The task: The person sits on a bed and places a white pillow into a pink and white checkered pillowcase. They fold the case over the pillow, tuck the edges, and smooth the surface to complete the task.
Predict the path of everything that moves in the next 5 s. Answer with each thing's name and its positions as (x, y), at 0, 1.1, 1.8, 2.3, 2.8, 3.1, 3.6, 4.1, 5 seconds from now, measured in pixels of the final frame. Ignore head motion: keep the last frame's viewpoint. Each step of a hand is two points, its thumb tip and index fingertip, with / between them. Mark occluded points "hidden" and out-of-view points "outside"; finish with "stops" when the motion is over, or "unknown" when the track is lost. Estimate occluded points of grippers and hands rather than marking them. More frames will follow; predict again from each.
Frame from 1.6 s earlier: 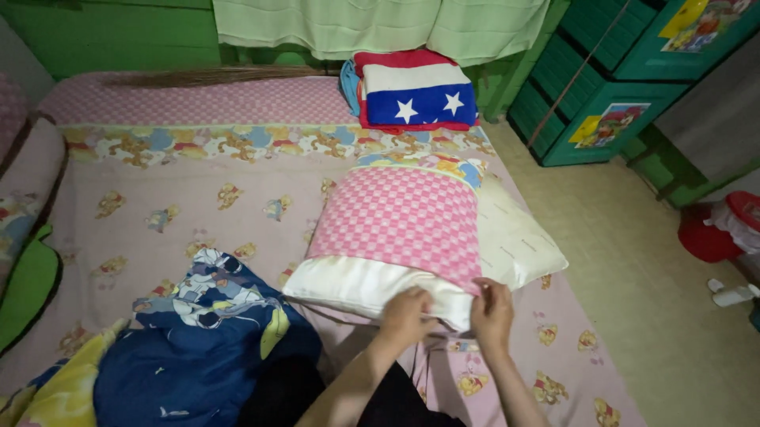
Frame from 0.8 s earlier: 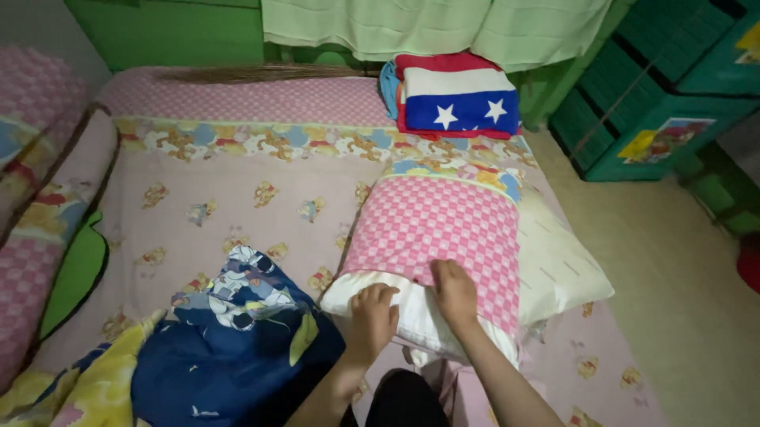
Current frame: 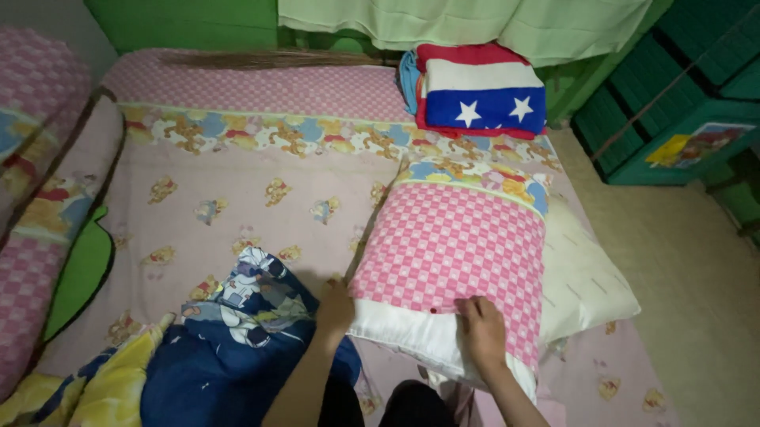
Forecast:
pink checkered pillowcase: (457, 249) (467, 274) (463, 261) (464, 267) (469, 274) (463, 269) (465, 269) (463, 266) (459, 274)
white pillow: (422, 334) (478, 366) (491, 354) (478, 357) (477, 360) (473, 355) (471, 350) (462, 341) (441, 339)
left hand: (349, 297)/(343, 281) (387, 411)/(394, 379) (387, 359)/(385, 351) (394, 367)/(389, 361) (384, 375)/(387, 370) (388, 355)/(388, 352) (377, 352)/(369, 339) (369, 352)/(368, 320) (351, 331)/(347, 335)
right hand: (460, 315)/(459, 303) (430, 360)/(421, 330) (436, 329)/(435, 307) (413, 350)/(406, 317) (407, 357)/(403, 350) (398, 359)/(390, 351) (406, 373)/(398, 349) (438, 372)/(450, 359) (481, 383)/(483, 366)

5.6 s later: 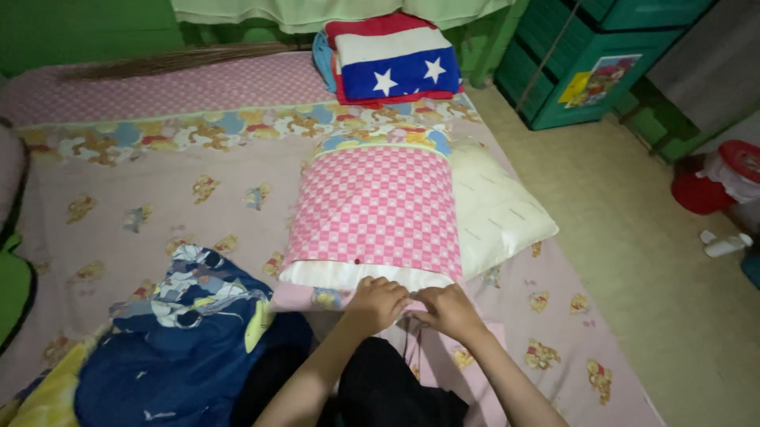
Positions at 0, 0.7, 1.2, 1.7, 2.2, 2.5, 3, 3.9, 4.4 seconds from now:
left hand: (408, 304)/(404, 301) (442, 302)/(437, 300) (350, 306)/(340, 299) (335, 261)/(344, 246) (361, 282)/(366, 279) (365, 300)/(365, 298) (377, 288)/(380, 285) stops
right hand: (414, 316)/(415, 304) (462, 316)/(451, 302) (413, 314)/(414, 301) (372, 297)/(371, 288) (376, 286)/(374, 280) (383, 293)/(387, 291) (390, 292)/(388, 287) (387, 291)/(386, 288) (385, 288)/(386, 288)

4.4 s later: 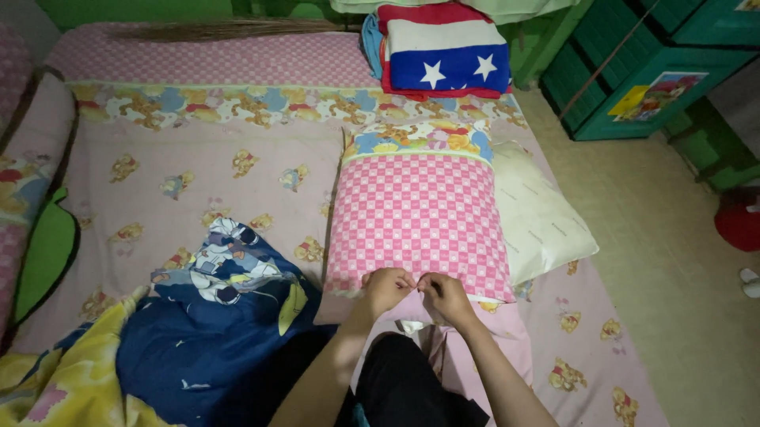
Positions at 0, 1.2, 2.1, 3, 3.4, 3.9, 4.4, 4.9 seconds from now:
pink checkered pillowcase: (418, 218) (418, 220) (414, 221) (444, 248) (440, 228) (435, 224) (436, 214) (440, 217)
left hand: (410, 291)/(414, 286) (410, 291)/(410, 281) (336, 244)/(346, 242) (389, 206)/(383, 179) (421, 247)/(419, 222) (426, 242)/(424, 224) (425, 251)/(426, 223) (426, 249)/(423, 227)
right hand: (420, 290)/(420, 289) (421, 296)/(420, 290) (480, 216)/(498, 227) (524, 259)/(520, 265) (442, 237)/(445, 217) (491, 209)/(507, 195) (449, 174)/(453, 164) (405, 187)/(406, 175)

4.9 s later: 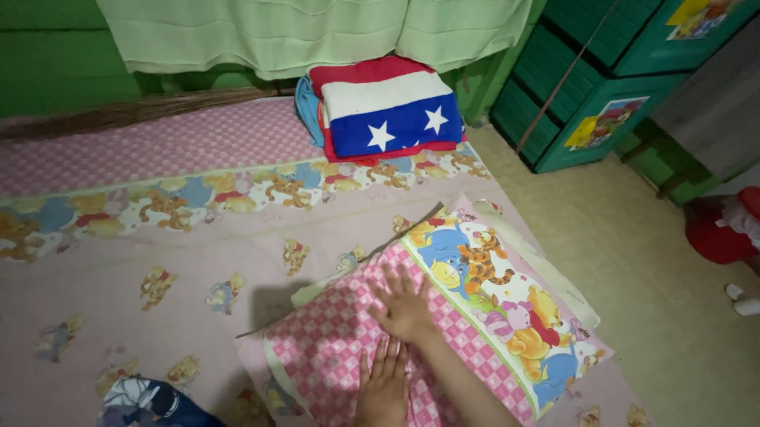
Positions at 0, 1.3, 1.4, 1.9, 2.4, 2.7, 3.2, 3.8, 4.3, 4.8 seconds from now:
pink checkered pillowcase: (422, 332) (422, 348) (423, 349) (424, 357) (419, 383) (422, 391) (409, 398) (494, 419) outside (453, 391)
left hand: (409, 374)/(402, 344) (418, 389)/(384, 345) (420, 389)/(385, 346) (406, 404)/(383, 367) outside outside outside (217, 393)/(248, 368) (282, 318)/(310, 333) (395, 407)/(387, 360)
right hand: (370, 305)/(370, 280) (501, 344)/(509, 317) (523, 345)/(533, 323) (483, 390)/(487, 356) outside outside outside/(476, 413) (603, 416)/(609, 392) (607, 376)/(606, 349) (497, 422)/(506, 389)

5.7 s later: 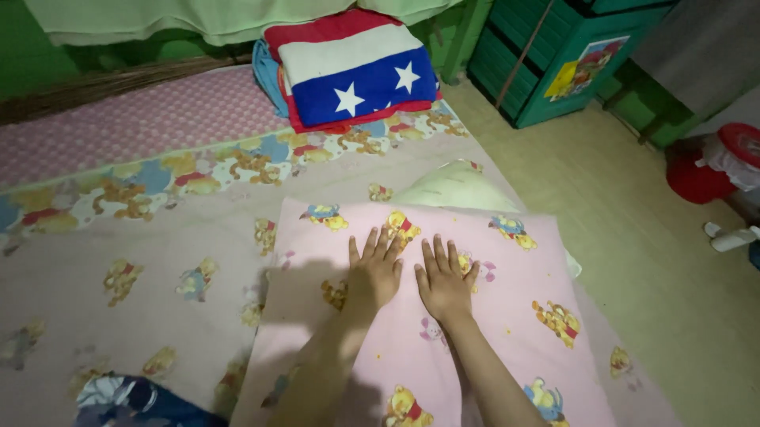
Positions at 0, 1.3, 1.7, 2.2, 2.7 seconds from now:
pink checkered pillowcase: (410, 323) (417, 335) (415, 340) (415, 332) (413, 322)
left hand: (401, 263)/(399, 238) (396, 292)/(390, 260) (313, 319)/(296, 291) (408, 370)/(393, 337) (334, 369)/(329, 338)
right hand: (418, 268)/(424, 245) (454, 286)/(461, 262) (519, 316)/(536, 294) (426, 362)/(439, 328) (483, 363)/(488, 337)

